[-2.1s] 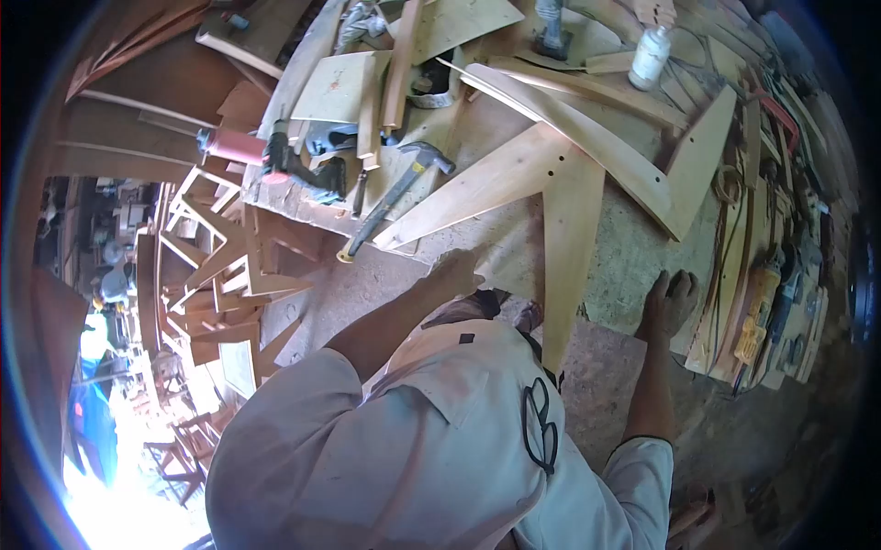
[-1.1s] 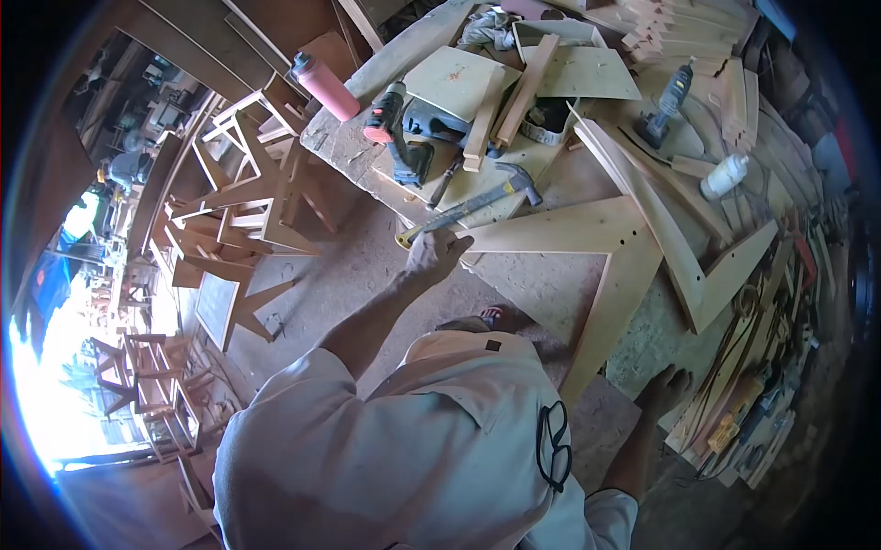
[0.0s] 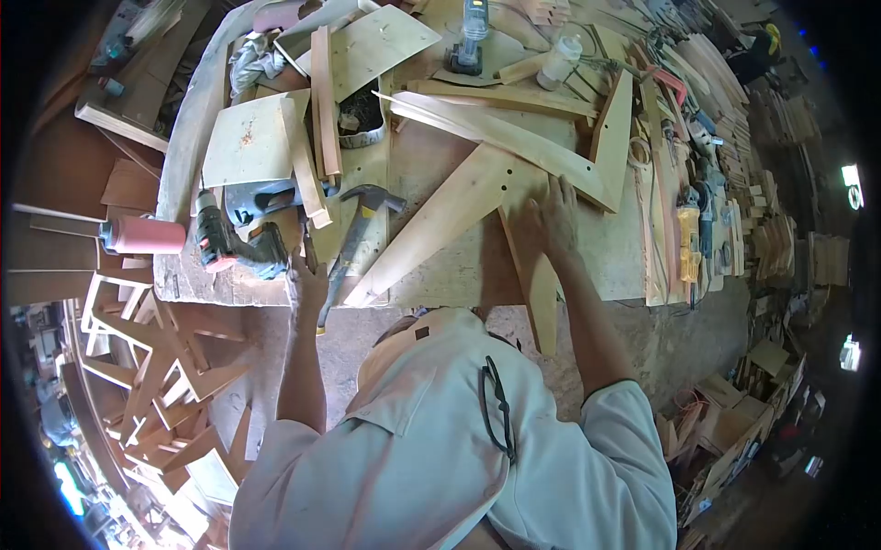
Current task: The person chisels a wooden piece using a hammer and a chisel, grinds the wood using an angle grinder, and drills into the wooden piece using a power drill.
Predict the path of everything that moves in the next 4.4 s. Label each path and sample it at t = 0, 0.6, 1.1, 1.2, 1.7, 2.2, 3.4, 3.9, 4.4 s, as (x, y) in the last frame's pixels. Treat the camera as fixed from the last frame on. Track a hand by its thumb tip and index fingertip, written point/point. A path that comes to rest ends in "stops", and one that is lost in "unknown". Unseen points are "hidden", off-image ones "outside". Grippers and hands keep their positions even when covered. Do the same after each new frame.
claw hammer with yellow and black handle: (350, 247) (350, 247) (350, 247) (350, 247) (353, 241) (345, 265) (674, 196) (677, 196) (659, 193)
wood-handled chisel: (308, 245) (301, 289) (366, 261) (416, 246) (599, 196) (602, 174) (604, 176) (602, 176) (595, 177)
left hand: (319, 263)/(299, 244) (310, 327)/(300, 310) (355, 287)/(351, 255) (352, 269)/(343, 241) (363, 244)/(355, 219) (364, 256)/(357, 248) (670, 177)/(667, 172) (659, 168)/(657, 166) (653, 170)/(651, 168)
right hand: (534, 201)/(556, 177) (489, 203)/(503, 164) (387, 268)/(369, 231) (435, 235)/(431, 215) (634, 180)/(624, 191) (625, 163)/(616, 171) (613, 175)/(616, 172) (611, 172)/(609, 168) (602, 172)/(605, 164)

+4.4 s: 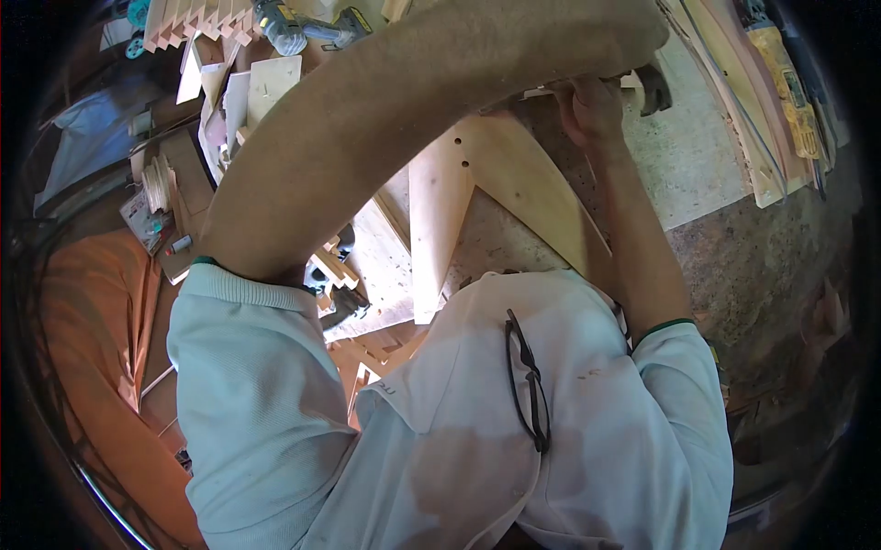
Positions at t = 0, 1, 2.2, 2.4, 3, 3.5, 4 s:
claw hammer with yellow and black handle: (652, 85) (672, 67) (603, 72) (645, 45) (603, 60) (592, 46) (560, 64)
wood-handled chisel: (548, 88) hidden (518, 85) (506, 90) (505, 90) (504, 92) (512, 89)
left hand: (604, 45)/(604, 35) (619, 42)/(619, 30) (576, 32)/(589, 35) (609, 23)/(621, 25) (562, 25)/(563, 30) (583, 45)/(587, 37) (562, 51)/(572, 51)
right hand: (564, 63)/(561, 44) (544, 71)/(535, 52) (527, 61)/(522, 45) (524, 64)/(522, 46) (516, 77)/(513, 60) (515, 82)/(508, 62) (517, 73)/(515, 52)

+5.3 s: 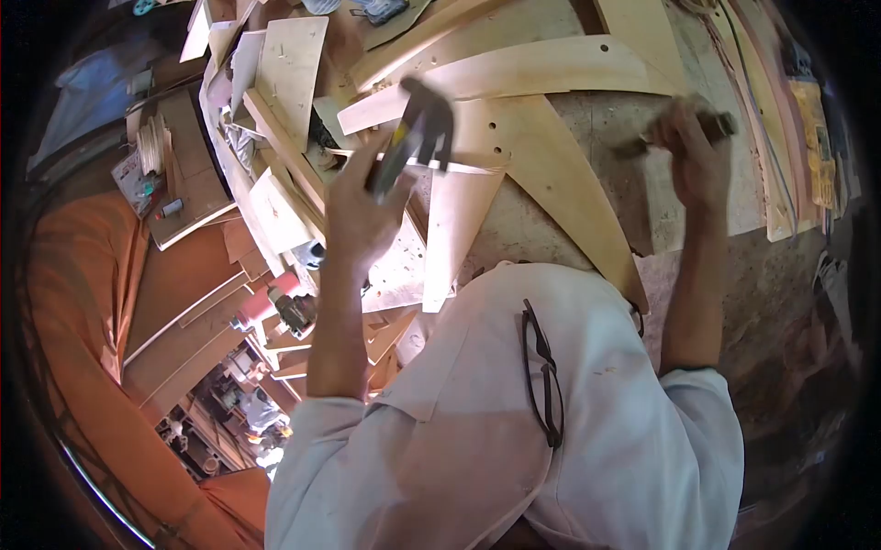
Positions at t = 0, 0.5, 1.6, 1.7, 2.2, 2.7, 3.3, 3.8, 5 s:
claw hammer with yellow and black handle: (394, 158) (386, 263) (317, 317) (305, 327) (305, 327) (305, 327) (305, 327) (368, 280) (451, 368)
wood-handled chisel: (674, 136) (576, 159) (636, 166) (642, 167) (656, 183) (649, 207) (629, 175) (676, 154) (665, 147)
thin wood strip offcut: (447, 166) (447, 166) (301, 195) (288, 199) (289, 97) outside (396, 10) stops
left hand: (409, 179)/(389, 137) (404, 263)/(384, 252) (350, 190)/(345, 173) (292, 201)/(289, 189) (245, 133)/(255, 114) (394, 12)/(411, 3) (486, 93)/(461, 113) (408, 254)/(385, 249) (502, 120)/(505, 89)
right hand: (680, 110)/(673, 122) (512, 163)/(522, 98) (601, 183)/(618, 145) (605, 183)/(625, 147) (633, 190)/(649, 160) (637, 205)/(639, 176) (587, 184)/(580, 165) (633, 136)/(627, 119) (522, 146)/(554, 96)

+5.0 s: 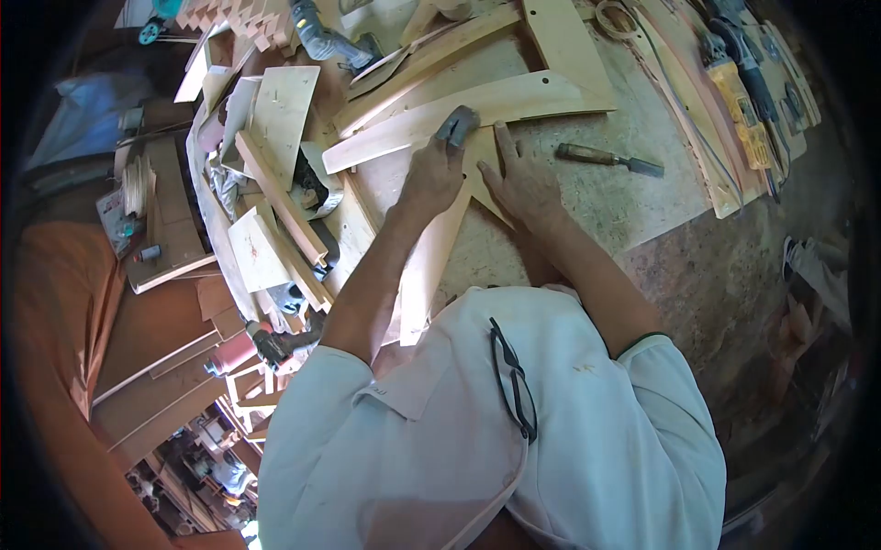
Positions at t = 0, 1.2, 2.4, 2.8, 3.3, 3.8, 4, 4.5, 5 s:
claw hammer with yellow and black handle: (452, 135) (481, 126) (323, 343) (343, 366) (483, 357) (483, 401) (452, 523) (471, 468) (502, 443)
wood-handled chisel: (606, 158) (606, 158) (606, 158) (606, 158) (609, 161) (602, 239) (586, 229) (582, 230) (593, 225)
left hand: (464, 138)/(466, 116) (468, 143)/(472, 128) (432, 259)/(426, 258) (434, 252)/(429, 252) (440, 241)/(437, 241) (450, 238)/(447, 237) (479, 300)/(454, 290) (539, 354)/(525, 330) (573, 354)/(563, 322)
right hand: (483, 166)/(505, 123) (482, 165)/(505, 124) (517, 230)/(520, 201) (570, 232)/(577, 210) (596, 174)/(592, 155) (582, 246)/(585, 232) (572, 250)/(578, 241) (554, 239)/(558, 235) (563, 245)/(563, 238)

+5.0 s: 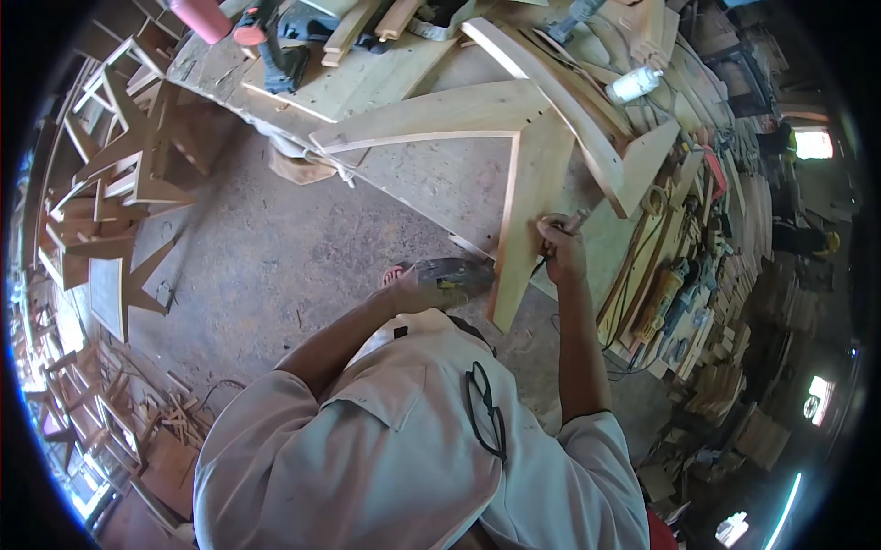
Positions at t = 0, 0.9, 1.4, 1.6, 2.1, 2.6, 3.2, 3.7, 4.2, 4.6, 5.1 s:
claw hammer with yellow and black handle: (443, 280) (438, 262) (448, 324) (458, 340) (481, 342) (492, 332) (494, 326) (496, 315) (470, 253) (487, 243) (509, 245)
wood-handled chisel: (559, 239) (526, 241) (535, 200) (543, 202) (545, 202) (551, 199) (561, 233) (563, 218) (557, 205) (559, 199) (555, 196)
left hand: (461, 301)/(472, 273) (460, 277)/(472, 249) (451, 282)/(448, 282) (454, 296)/(449, 293) (500, 331)/(488, 321) (513, 331)/(500, 335) (516, 328)/(499, 321) (517, 321)/(497, 311) (484, 269)/(465, 255) (499, 258)/(483, 249) (516, 256)/(507, 247)
right hand: (542, 224)/(545, 222) (525, 230)/(533, 240) (534, 221)/(531, 221) (543, 223)/(541, 224) (548, 221)/(549, 221) (554, 219)/(549, 217) (567, 252)/(564, 241) (563, 240)/(563, 232) (565, 203)/(555, 206) (567, 192)/(557, 200) (564, 187)/(554, 196)

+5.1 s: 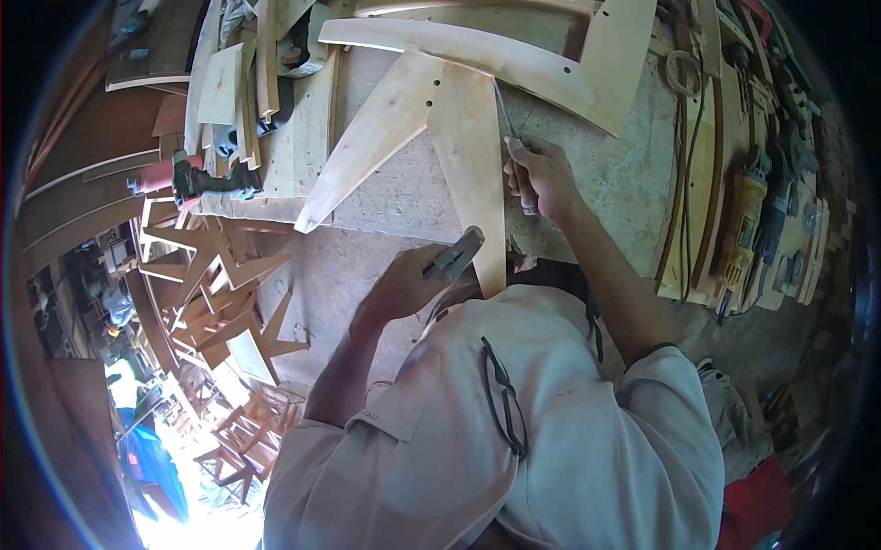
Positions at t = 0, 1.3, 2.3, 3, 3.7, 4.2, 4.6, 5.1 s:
claw hammer with yellow and black handle: (449, 261) (431, 282) (434, 293) (436, 296) (435, 295) (439, 301) (452, 304) (444, 310)
left hand: (455, 274)/(453, 260) (497, 293)/(503, 269) (491, 303)/(497, 283) (495, 319)/(505, 295) (494, 306)/(503, 281) (497, 310)/(505, 284) (507, 326)/(519, 299) (502, 320)/(506, 291)
right hand: (509, 141)/(506, 158) (504, 141)/(504, 155) (511, 135)/(509, 158) (509, 130)/(503, 150) (512, 133)/(508, 154) (509, 122)/(506, 145) stops

